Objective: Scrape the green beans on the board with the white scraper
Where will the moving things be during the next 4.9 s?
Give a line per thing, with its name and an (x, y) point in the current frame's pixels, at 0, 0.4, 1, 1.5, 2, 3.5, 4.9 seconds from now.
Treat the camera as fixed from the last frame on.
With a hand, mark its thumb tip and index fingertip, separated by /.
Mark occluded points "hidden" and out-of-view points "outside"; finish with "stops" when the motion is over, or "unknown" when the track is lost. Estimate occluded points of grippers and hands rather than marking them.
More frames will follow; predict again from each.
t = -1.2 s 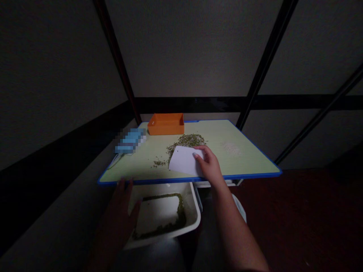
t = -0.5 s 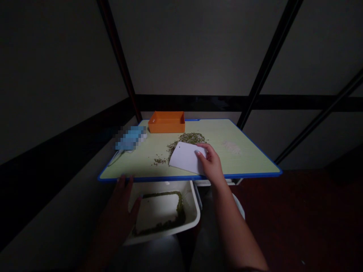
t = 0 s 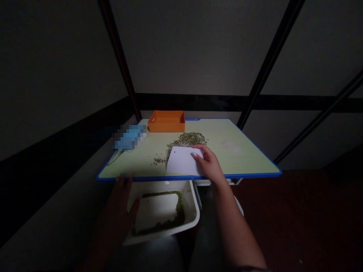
white plastic scraper: (184, 161) (182, 160) (188, 155) (187, 155) (190, 152) (185, 158) (181, 163)
right hand: (193, 154)/(192, 149) (191, 155)/(190, 148) (196, 151)/(196, 143) (196, 150)/(195, 143) (199, 149)/(199, 142) (194, 152)/(192, 145) (185, 159)/(184, 148)

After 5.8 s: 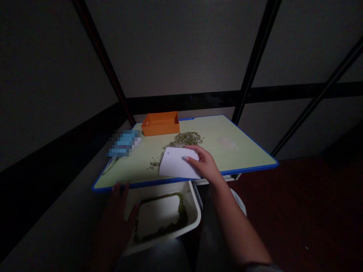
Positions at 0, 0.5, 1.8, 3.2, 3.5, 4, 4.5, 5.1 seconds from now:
white plastic scraper: (179, 162) (182, 158) (187, 156) (186, 156) (187, 156) (186, 156) stops
right hand: (185, 158)/(183, 148) (189, 153)/(189, 145) (194, 151)/(195, 145) (193, 151)/(194, 146) (194, 151)/(195, 145) (193, 151)/(193, 145) (192, 152)/(193, 145) (189, 152)/(191, 146)

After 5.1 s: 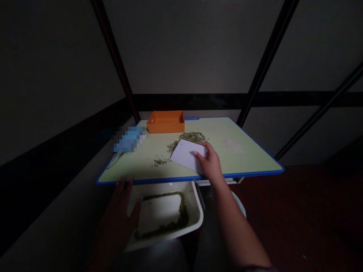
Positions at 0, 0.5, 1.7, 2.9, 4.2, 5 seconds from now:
white plastic scraper: (188, 156) (187, 155) (183, 159) (182, 156) (178, 160) (177, 163)
right hand: (195, 152)/(196, 146) (194, 152)/(195, 145) (191, 154)/(189, 147) (191, 151)/(190, 145) (187, 153)/(184, 147) (185, 155)/(183, 149)

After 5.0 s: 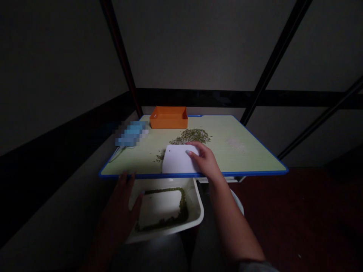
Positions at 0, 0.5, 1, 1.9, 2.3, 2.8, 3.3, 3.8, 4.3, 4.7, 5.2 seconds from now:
white plastic scraper: (180, 159) (180, 157) (178, 162) (162, 160) (141, 154) (140, 138) (181, 154) (177, 155) (175, 154) stops
pile of green beans: (192, 137) (192, 136) (192, 137) (193, 133) (187, 136) (173, 142) (187, 134) (185, 136) stops
right hand: (188, 152)/(186, 145) (187, 151)/(186, 143) (184, 155)/(181, 147) (168, 144)/(167, 149) (134, 145)/(136, 141) (139, 123)/(142, 129) (192, 146)/(193, 139) (188, 150)/(186, 144) stops

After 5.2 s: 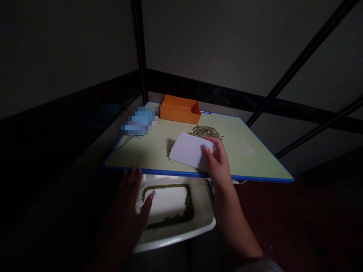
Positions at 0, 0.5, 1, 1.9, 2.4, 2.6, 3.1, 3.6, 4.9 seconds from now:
white plastic scraper: (191, 151) (190, 152) (188, 151) (185, 156) (192, 150) (198, 150) (187, 154) (196, 153) (193, 153)
right hand: (205, 146)/(204, 140) (204, 147)/(203, 141) (201, 146)/(201, 139) (197, 149)/(196, 143) (207, 145)/(207, 139) (212, 145)/(213, 138) (200, 150)/(200, 142) (208, 149)/(208, 141) (206, 151)/(205, 142)

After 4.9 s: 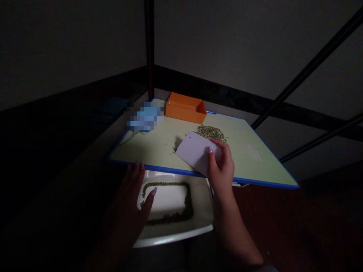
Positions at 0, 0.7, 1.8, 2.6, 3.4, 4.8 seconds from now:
white plastic scraper: (197, 153) (200, 152) (195, 152) (192, 151) (189, 151) (187, 157)
right hand: (211, 151)/(210, 142) (214, 149)/(214, 141) (209, 149)/(209, 141) (206, 148)/(205, 140) (202, 147)/(202, 142) (202, 151)/(201, 144)

